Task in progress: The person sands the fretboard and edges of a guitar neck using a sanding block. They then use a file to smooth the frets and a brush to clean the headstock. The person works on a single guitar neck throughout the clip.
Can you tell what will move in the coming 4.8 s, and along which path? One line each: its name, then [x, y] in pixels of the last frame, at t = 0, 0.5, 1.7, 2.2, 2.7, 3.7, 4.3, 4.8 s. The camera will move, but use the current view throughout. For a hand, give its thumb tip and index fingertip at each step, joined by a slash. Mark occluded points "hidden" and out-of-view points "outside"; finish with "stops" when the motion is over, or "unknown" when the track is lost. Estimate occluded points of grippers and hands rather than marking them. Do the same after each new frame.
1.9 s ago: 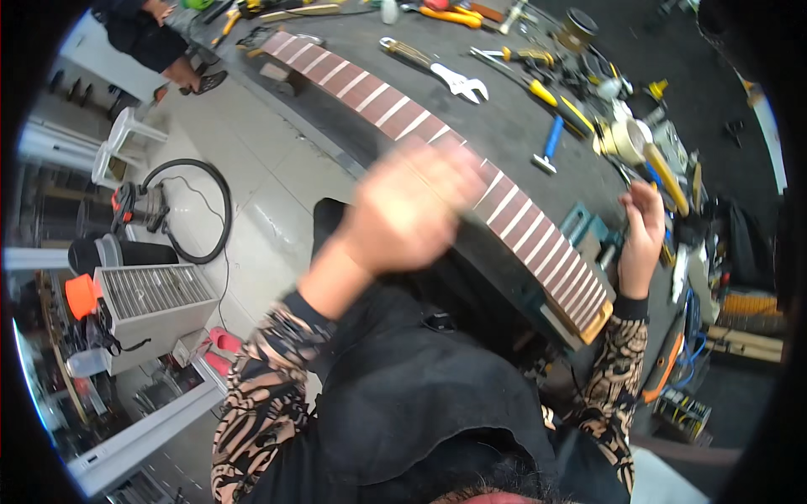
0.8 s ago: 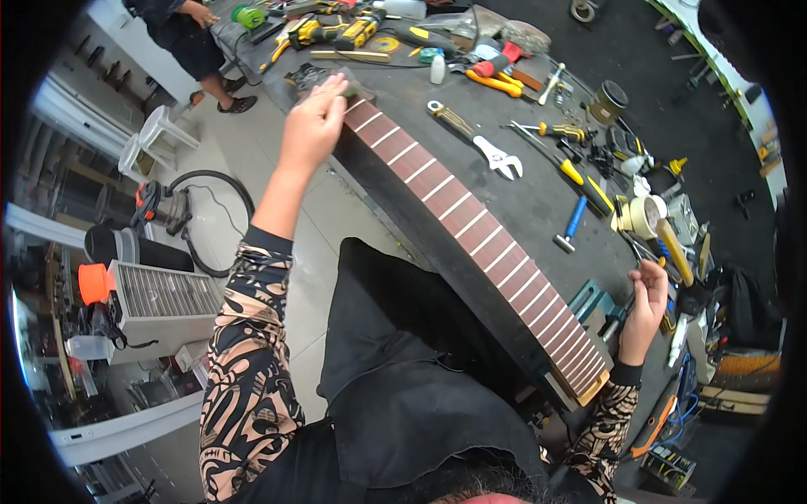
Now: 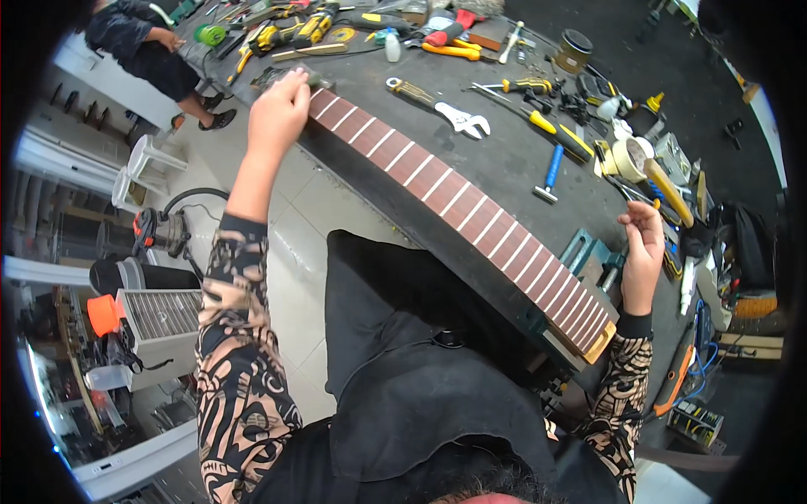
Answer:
grey-green sanding block: [306, 81] [310, 75] [588, 299] [569, 289] [542, 250] [534, 302] [555, 318] [473, 224]
left hand: [302, 85]/[305, 76] [307, 78]/[307, 69] [582, 338]/[610, 330] [557, 309]/[587, 306] [526, 270]/[549, 261] [509, 328]/[546, 324] [526, 339]/[559, 332] [489, 273]/[504, 225]

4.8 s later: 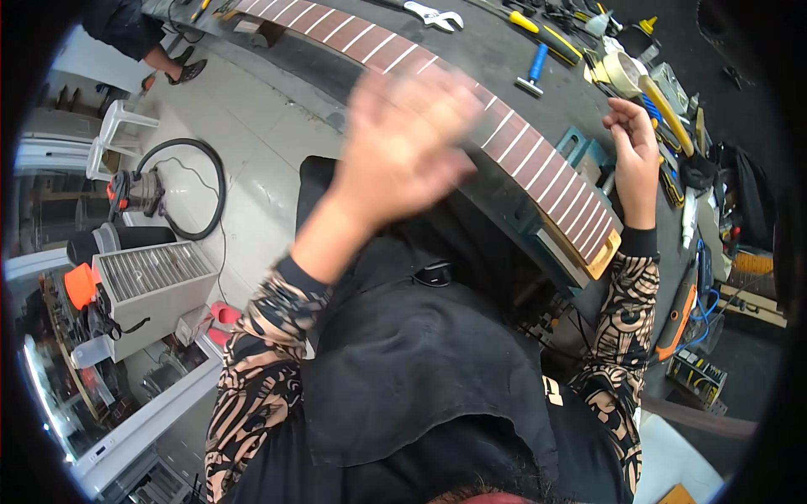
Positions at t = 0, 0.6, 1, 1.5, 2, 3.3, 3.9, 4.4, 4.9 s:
grey-green sanding block: [435, 107] [510, 181] [479, 140] [392, 80] [545, 237] [251, 8] [271, 8] [302, 30] [298, 19]
left hand: [460, 165]/[472, 104] [466, 173]/[481, 125] [502, 230]/[527, 177] [370, 114]/[421, 71] [511, 262]/[563, 253] [256, 23]/[257, 6] [267, 31]/[267, 9] [285, 46]/[288, 19] [271, 44]/[292, 12]
right hand: [614, 124]/[608, 102] [612, 123]/[603, 104] [606, 119]/[596, 97] [605, 118]/[594, 99] [605, 116]/[596, 99] [609, 130]/[602, 115] [608, 133]/[601, 118] [609, 134]/[602, 119] [605, 129]/[598, 113]

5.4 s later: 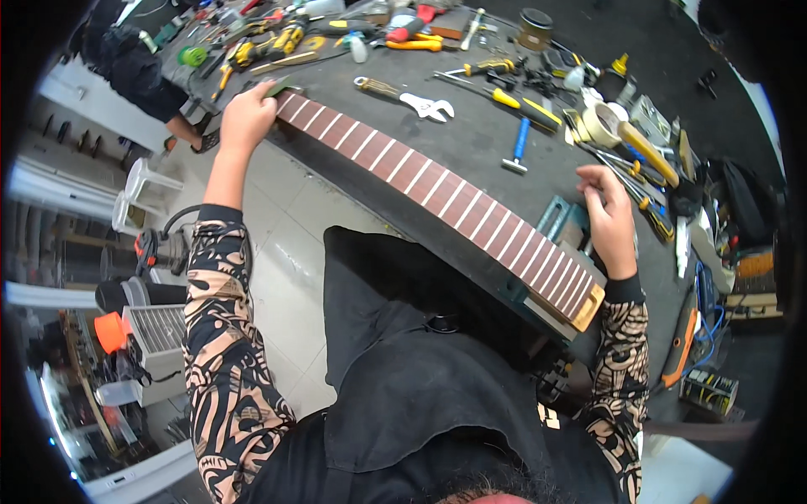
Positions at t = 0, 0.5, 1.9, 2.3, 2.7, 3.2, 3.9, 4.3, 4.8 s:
grey-green sanding block: [276, 88] [284, 91] [564, 270] [535, 252] [437, 193] [439, 192] [569, 287] [501, 264] [534, 292]
left hand: [265, 98]/[271, 83] [268, 98]/[278, 81] [537, 296]/[579, 272] [512, 272]/[555, 246] [416, 217]/[460, 184] [434, 222]/[469, 190] [545, 323]/[581, 298] [497, 298]/[531, 269] [522, 316]/[555, 290]
right hand: [590, 188]/[581, 174] [589, 188]/[579, 173] [581, 180]/[573, 167] [584, 183]/[574, 170] [591, 186]/[575, 164] [584, 172]/[576, 163] [588, 176]/[582, 164] [582, 176]/[576, 164] [590, 177]/[583, 166]

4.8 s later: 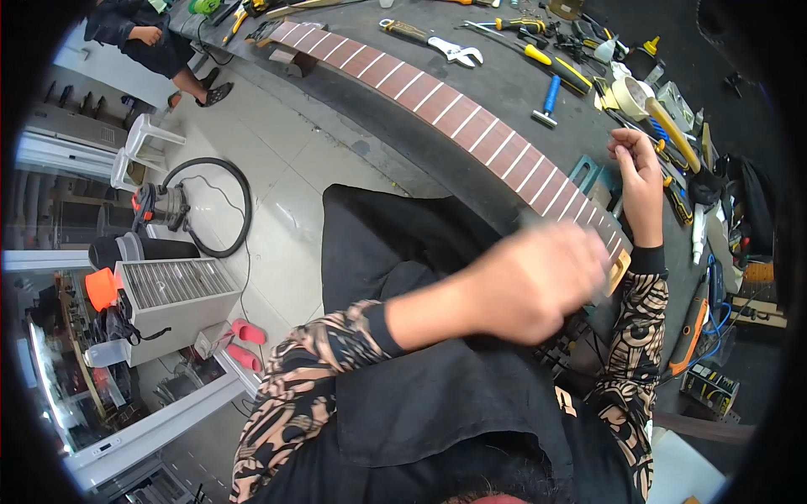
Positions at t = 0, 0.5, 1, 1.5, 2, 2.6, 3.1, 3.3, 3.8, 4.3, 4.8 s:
grey-green sanding block: [567, 248] [591, 245] [600, 243] [611, 245] [606, 245] [454, 112] [482, 160] [572, 254] [581, 257] [419, 88] [292, 25]
left hand: [553, 273]/[589, 248] [570, 268]/[605, 243] [582, 267]/[613, 244] [583, 267]/[620, 256] [563, 253]/[609, 248] [445, 161]/[485, 131] [482, 209]/[523, 184] [535, 276]/[580, 260] [562, 308]/[595, 270] [416, 118]/[418, 64] [322, 29]/[316, 15]

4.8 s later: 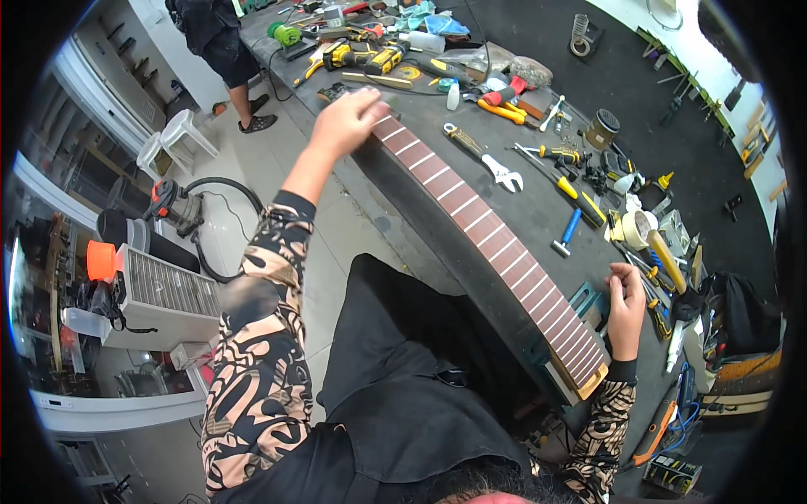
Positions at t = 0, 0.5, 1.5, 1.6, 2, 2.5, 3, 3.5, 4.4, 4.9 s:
grey-green sanding block: [369, 105] [393, 122] [473, 209] [456, 173] [528, 298] [533, 300] [487, 241] [528, 327] [537, 338] [549, 333]
left hand: [396, 120]/[392, 101] [400, 124]/[399, 106] [480, 246]/[495, 216] [460, 210]/[473, 186] [523, 324]/[548, 297] [535, 327]/[557, 298] [493, 298]/[518, 270] [527, 380]/[557, 355] [542, 392]/[567, 370] [562, 383]/[585, 339]

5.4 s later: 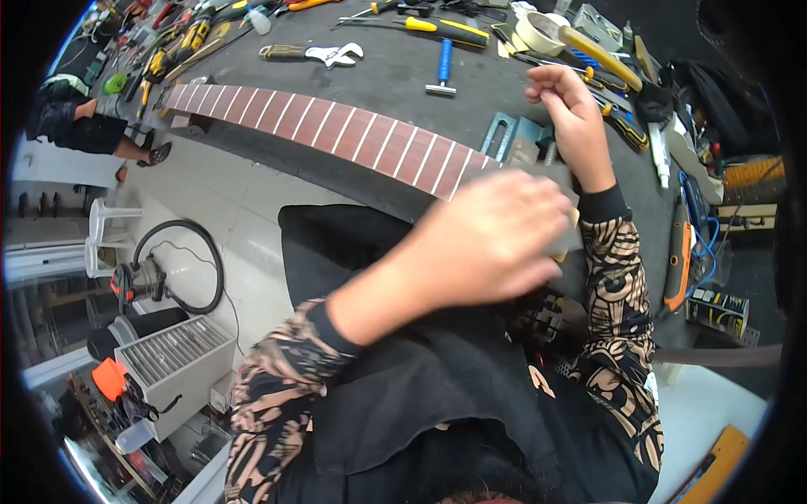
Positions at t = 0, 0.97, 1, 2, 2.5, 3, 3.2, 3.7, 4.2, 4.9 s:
grey-green sanding block: [530, 208] [176, 92] [180, 85] outside stops
red-handled brush: outside outside outside outside [363, 39] [366, 138] [249, 91] [142, 109] [150, 103] [436, 180]
left hand: [526, 244]/[533, 192] [187, 98]/[184, 81] [184, 97]/[181, 82] outside [266, 120]/[279, 62] [292, 226]/[295, 173] [234, 181]/[230, 145] [141, 145]/[142, 136] [140, 143]/[142, 134] [327, 258]/[331, 204]
right hand: [544, 92]/[530, 76] [545, 99]/[535, 86] [545, 99]/[534, 86] [529, 92]/[518, 82] [548, 81]/[537, 59] [561, 71]/[556, 50] [554, 76]/[549, 53] [556, 82]/[551, 60] [566, 94]/[561, 74] [569, 93]/[562, 73]

